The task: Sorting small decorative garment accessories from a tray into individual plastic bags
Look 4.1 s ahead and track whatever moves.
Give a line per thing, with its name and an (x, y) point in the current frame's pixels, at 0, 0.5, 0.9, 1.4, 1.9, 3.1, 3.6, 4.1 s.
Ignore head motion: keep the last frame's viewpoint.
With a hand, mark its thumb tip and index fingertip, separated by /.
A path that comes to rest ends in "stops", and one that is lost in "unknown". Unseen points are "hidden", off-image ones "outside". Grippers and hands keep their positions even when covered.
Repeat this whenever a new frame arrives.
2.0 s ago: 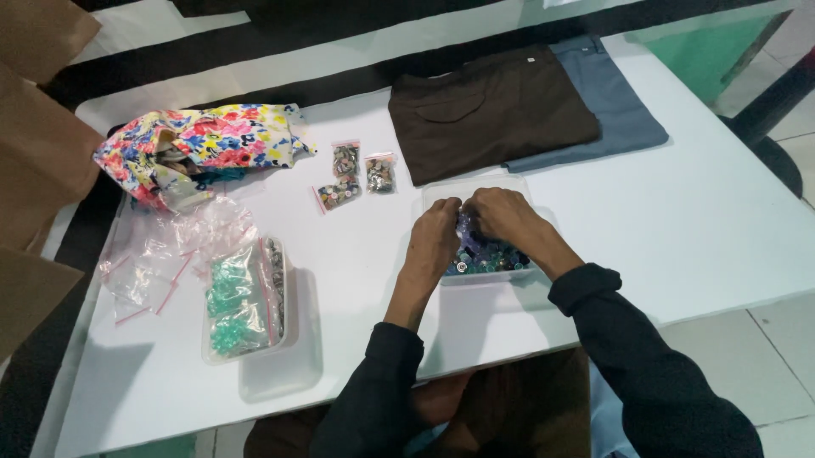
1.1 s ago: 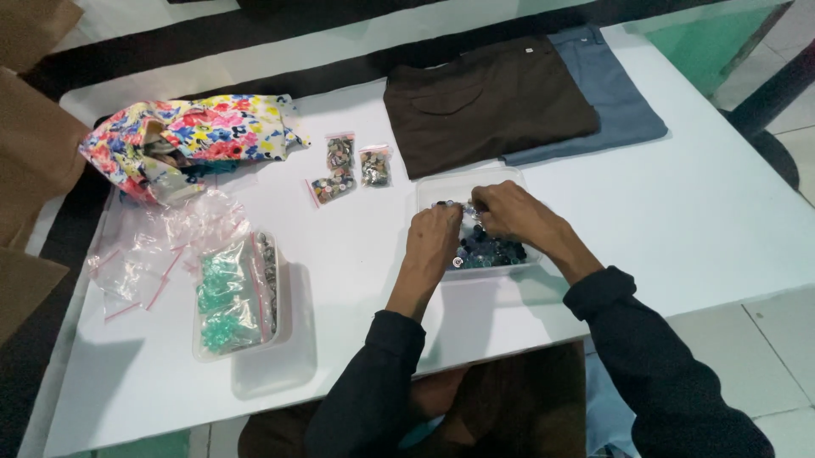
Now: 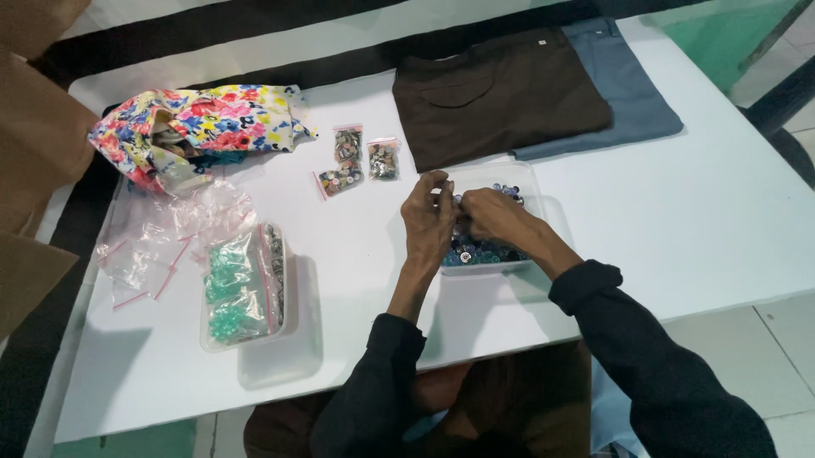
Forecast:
left hand: (448, 185)/(447, 176) (459, 227)/(466, 231) (464, 225)/(467, 217) (461, 202)/(462, 188) (457, 191)/(458, 183) (458, 210)/(460, 207) (466, 191)/(474, 183) (473, 194)/(478, 183)
right hand: (473, 221)/(471, 218) (485, 195)/(479, 194) (491, 220)/(485, 216) (480, 199)/(475, 198) (474, 195)/(476, 191) (489, 221)/(487, 221) (478, 195)/(474, 190) (488, 192)/(477, 190)

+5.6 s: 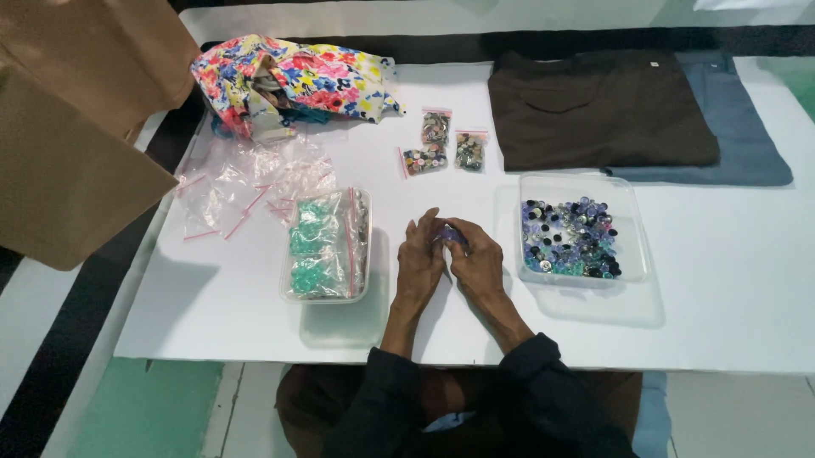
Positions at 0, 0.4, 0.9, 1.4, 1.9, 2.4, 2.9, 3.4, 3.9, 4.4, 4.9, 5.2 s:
left hand: (437, 244)/(437, 210) (442, 251)/(438, 212) (444, 254)/(438, 217) (534, 227)/(547, 214) (541, 226)/(550, 220) (534, 217)/(542, 214) (528, 203)/(542, 192) (532, 197)/(549, 184) (544, 204)/(552, 198) (550, 189)/(555, 178) (546, 216)/(549, 213) (546, 209)/(550, 211)
right hand: (450, 243)/(448, 220) (462, 257)/(457, 215) (469, 250)/(461, 219) (564, 221)/(551, 210) (569, 220)/(566, 218) (563, 201)/(554, 206) (584, 220)/(579, 221) (570, 195)/(563, 201) (566, 207)/(567, 202) (564, 210)/(563, 210) (586, 206)/(578, 204) (584, 204)/(576, 198)

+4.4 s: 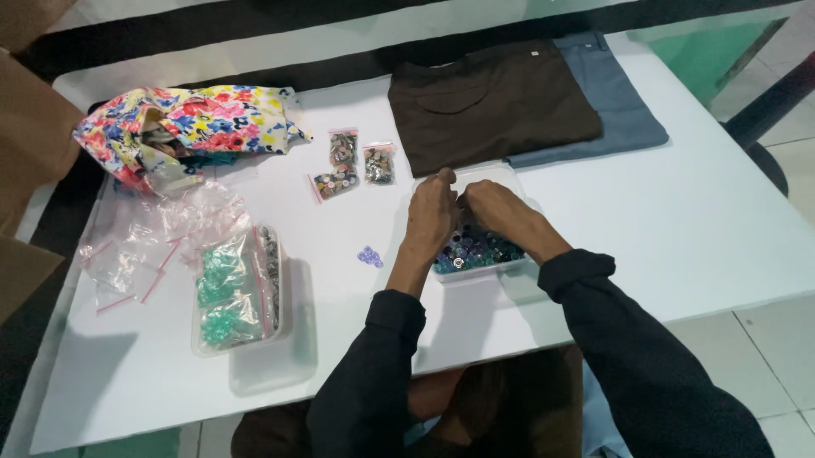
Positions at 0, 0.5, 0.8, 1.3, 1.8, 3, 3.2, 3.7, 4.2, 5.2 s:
bunch of purple buttons: hidden hidden hidden (475, 189) (472, 190) (463, 180) (429, 187) (383, 246) (383, 243) (376, 247)
left hand: (449, 193)/(452, 183) (460, 217)/(463, 214) (455, 212)/(460, 213) (456, 206)/(461, 213) (462, 198)/(466, 188) (463, 183)/(464, 172) (427, 193)/(426, 181) (371, 257)/(376, 245) (373, 261)/(371, 243) (377, 274)/(363, 248)
right hand: (472, 209)/(472, 209) (486, 203)/(481, 202) (480, 203)/(474, 198) (478, 182)/(473, 177) (483, 179)/(478, 173) (471, 183)/(466, 170) (432, 191)/(425, 178) (397, 246)/(387, 246) (399, 257)/(392, 234) (391, 262)/(385, 239)

